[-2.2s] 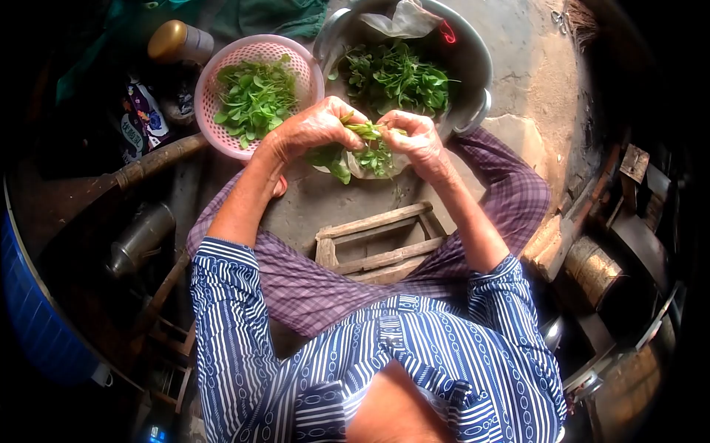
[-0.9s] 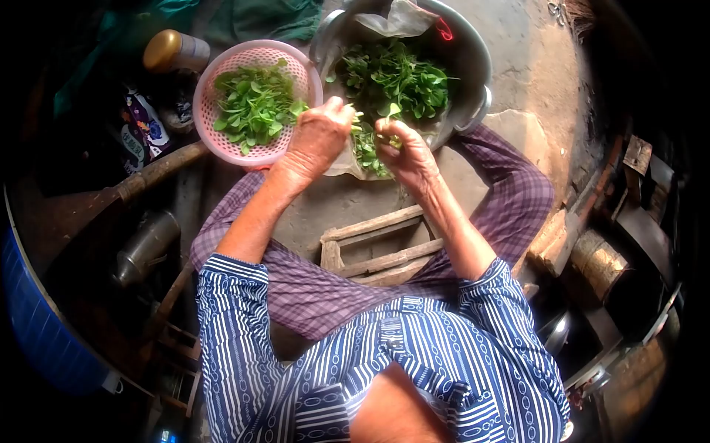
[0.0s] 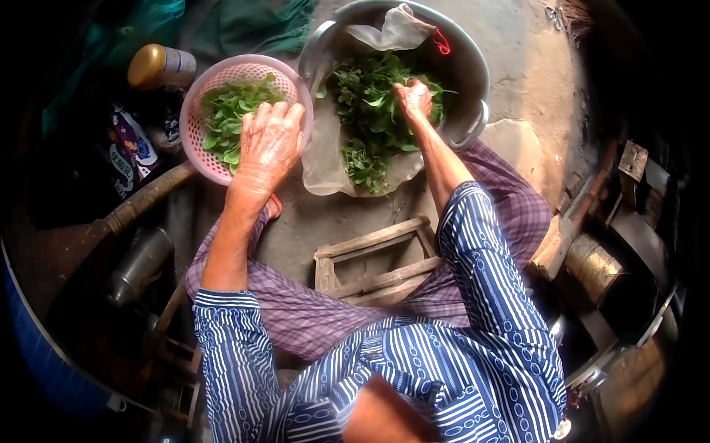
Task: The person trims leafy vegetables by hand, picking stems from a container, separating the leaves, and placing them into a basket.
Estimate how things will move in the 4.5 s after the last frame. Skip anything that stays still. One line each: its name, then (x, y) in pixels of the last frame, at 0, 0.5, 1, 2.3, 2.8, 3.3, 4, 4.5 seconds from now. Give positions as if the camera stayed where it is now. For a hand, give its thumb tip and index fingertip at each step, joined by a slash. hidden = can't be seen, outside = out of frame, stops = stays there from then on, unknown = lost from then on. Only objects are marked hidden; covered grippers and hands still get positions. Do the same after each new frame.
bunch of leafy greens: (399, 104) (394, 136) (361, 136) (358, 170) (357, 164) (329, 139) (331, 115) (344, 137)
thin green sprig: hidden hidden hidden hidden hidden hidden (375, 114) (362, 140)
left hand: (296, 135)/(297, 110) (365, 135)/(361, 120) (359, 152)/(362, 134) (350, 176)/(357, 167) (348, 172)/(353, 160) (324, 142)/(328, 130) (347, 126)/(345, 121) (355, 145)/(355, 150)
right hand: (393, 82)/(410, 86) (429, 114)/(427, 109) (391, 135)/(381, 127) (377, 175)/(374, 170) (369, 163)/(367, 167) (381, 153)/(385, 143) (383, 119)/(383, 122) (368, 154)/(372, 141)

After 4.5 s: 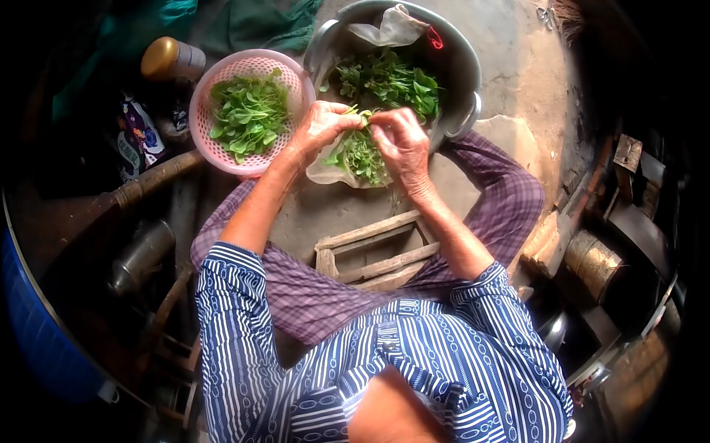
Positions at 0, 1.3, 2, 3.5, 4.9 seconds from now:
bunch of leafy greens: (348, 115) (329, 110) (349, 117) (354, 124) (333, 132)
left hand: (359, 121)/(358, 128) (336, 114)/(326, 112) (368, 125)/(367, 125) (368, 139)/(367, 131) (336, 135)/(333, 139)
right hand: (370, 129)/(374, 117) (372, 140)/(369, 137) (383, 136)/(378, 131) (378, 131)/(377, 129) (367, 154)/(365, 158)

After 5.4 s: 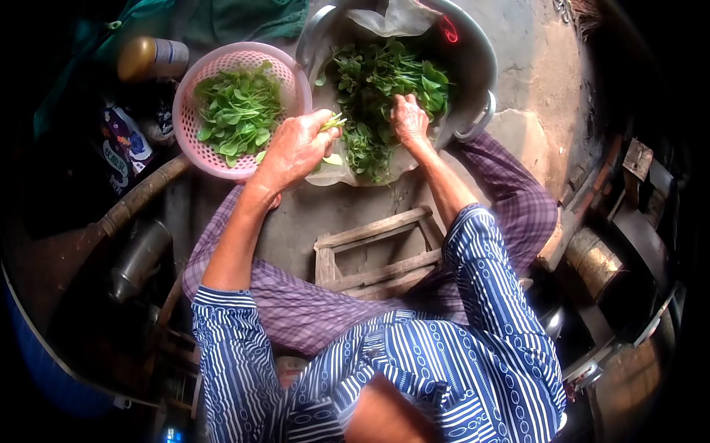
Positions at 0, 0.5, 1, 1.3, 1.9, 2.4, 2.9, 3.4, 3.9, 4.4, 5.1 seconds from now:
bunch of leafy greens: (331, 126) (335, 124) (341, 117) (346, 113) (343, 141) (335, 149) (337, 146) (343, 143) (346, 136) (356, 143) (218, 132)
leafy sprig with root: hidden (410, 97) (429, 115) (385, 128) hidden hidden hidden hidden hidden hidden hidden
left hand: (334, 131)/(329, 133) (345, 130)/(339, 130) (363, 127)/(367, 121) (371, 117)/(376, 113) (359, 126)/(361, 125) (352, 156)/(358, 156) (353, 152)/(358, 149) (357, 150)/(357, 149) (359, 144)/(362, 137) (364, 153)/(366, 143) (240, 117)/(238, 109)
right hand: (396, 107)/(397, 101) (403, 101)/(408, 98) (436, 103)/(428, 103) (389, 110)/(388, 111) (387, 120)/(384, 107) (373, 150)/(368, 137) (374, 142)/(370, 148) (377, 134)/(372, 141) (375, 140)/(373, 145) (375, 146)/(375, 153) (370, 105)/(370, 104)

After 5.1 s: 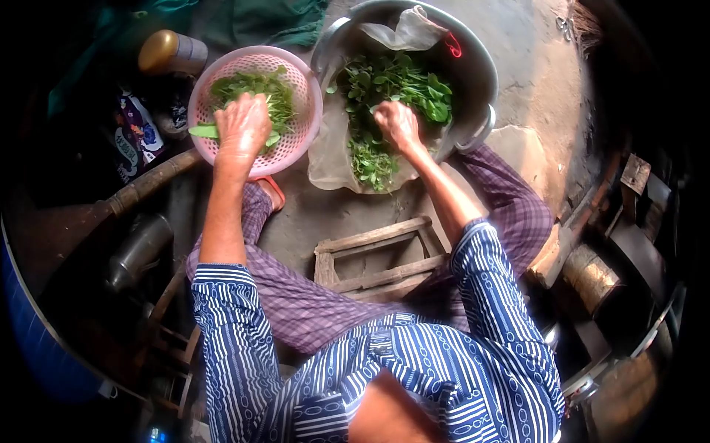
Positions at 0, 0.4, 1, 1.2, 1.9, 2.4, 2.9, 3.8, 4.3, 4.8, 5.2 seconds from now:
bunch of leafy greens: hidden (351, 82) (371, 85) (361, 100) (362, 121) (350, 126) (356, 118) (361, 124) (368, 156) (360, 151) (358, 137)
left hand: (258, 113)/(256, 106) (282, 112)/(276, 87) (362, 107)/(357, 96) (359, 115)/(362, 115) (356, 129)/(355, 126) (344, 129)/(344, 128) (353, 122)/(347, 119) (379, 117)/(385, 115) (364, 158)/(362, 156) (358, 158)/(356, 155) (356, 141)/(349, 138)
right hand: (378, 114)/(378, 113) (343, 76)/(347, 71) (381, 97)/(382, 92) (379, 103)/(376, 99) (371, 128)/(378, 125) (371, 160)/(371, 151) (422, 79)/(416, 70) (378, 134)/(370, 136) (381, 161)/(383, 153) (372, 164)/(370, 173) (412, 98)/(416, 95)

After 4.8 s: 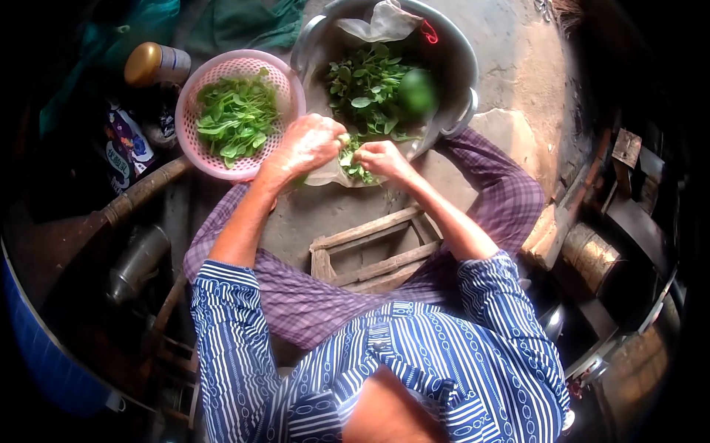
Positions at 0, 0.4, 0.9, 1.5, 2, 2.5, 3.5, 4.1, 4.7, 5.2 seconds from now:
bunch of leafy greens: (343, 141) (340, 128) (340, 121) (327, 122) (335, 118) (340, 104) (344, 116) (341, 114) (351, 108) (352, 115)
leafy vegetable sprig: hidden hidden (404, 75) (418, 74) (377, 93) (366, 92) hidden hidden hidden hidden
left hand: (342, 148)/(339, 146) (338, 132)/(331, 129) (339, 125)/(333, 122) (351, 108)/(347, 110) (360, 100)/(365, 93) (358, 96)/(357, 92) (358, 103)/(356, 102) (360, 107)/(357, 106) (356, 118)/(351, 111) (342, 125)/(346, 119)
right hand: (357, 155)/(356, 164) (393, 87)/(396, 85) (404, 73)/(406, 73) (426, 61)/(420, 61) (388, 82)/(380, 80) (386, 93)/(377, 88) (372, 103)/(370, 101) (367, 113)/(365, 114) (386, 112)/(380, 117) (370, 119)/(368, 127)

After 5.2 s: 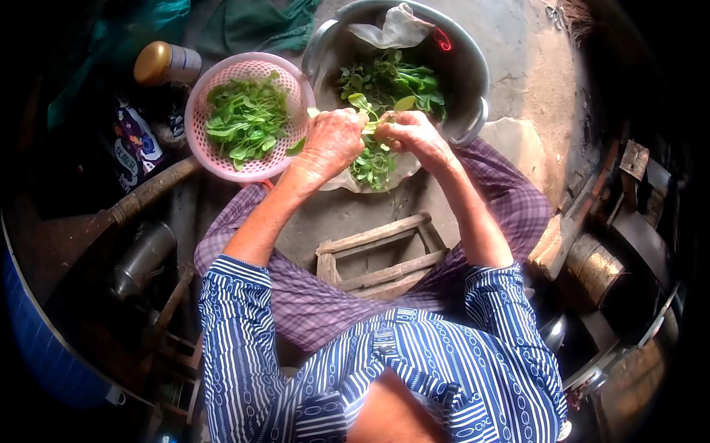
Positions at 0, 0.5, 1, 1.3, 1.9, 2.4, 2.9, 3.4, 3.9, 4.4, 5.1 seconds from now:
bunch of leafy greens: (364, 124) (364, 125) (362, 124) (350, 122) (347, 132) (343, 114) (341, 118) (344, 128) (238, 95) (233, 118) (233, 118)
broad-leaved green sprig: hidden hidden hidden hidden hidden hidden hidden hidden hidden (396, 72) (438, 88)
left hand: (353, 133)/(357, 127) (353, 135)/(353, 132) (358, 132)/(359, 129) (367, 137)/(369, 134) (362, 154)/(363, 138) (367, 123)/(371, 106) (350, 135)/(352, 132) (353, 145)/(351, 145) (255, 117)/(255, 107) (330, 152)/(331, 151) (361, 108)/(356, 103)
right hand: (382, 128)/(379, 137) (378, 129)/(378, 134) (405, 115)/(404, 119) (421, 121)/(411, 115) (388, 134)/(393, 125) (400, 122)/(389, 118) (375, 139)/(378, 133) (372, 147)/(371, 148) (375, 149)/(384, 141) (401, 75)/(402, 65) (472, 61)/(460, 55)

